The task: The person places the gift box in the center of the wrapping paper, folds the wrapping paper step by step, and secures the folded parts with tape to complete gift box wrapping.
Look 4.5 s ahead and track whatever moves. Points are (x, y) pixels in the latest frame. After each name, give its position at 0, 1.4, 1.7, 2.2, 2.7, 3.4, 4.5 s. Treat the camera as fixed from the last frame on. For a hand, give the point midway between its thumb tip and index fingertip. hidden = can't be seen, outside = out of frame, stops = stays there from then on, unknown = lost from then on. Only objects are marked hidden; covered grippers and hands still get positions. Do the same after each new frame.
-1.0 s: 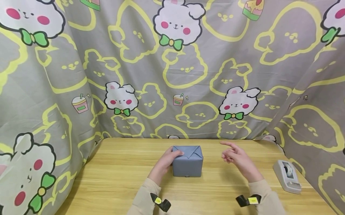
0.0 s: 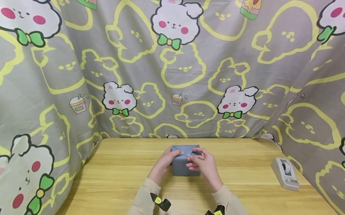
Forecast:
right hand: (191, 154) (190, 154) (190, 154) (190, 154) (191, 157) (201, 156) (201, 152)

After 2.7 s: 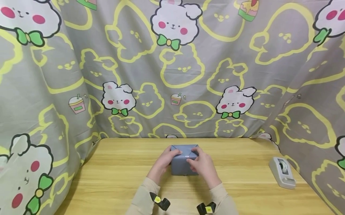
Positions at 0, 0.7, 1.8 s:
right hand: (190, 156) (200, 156) (200, 152)

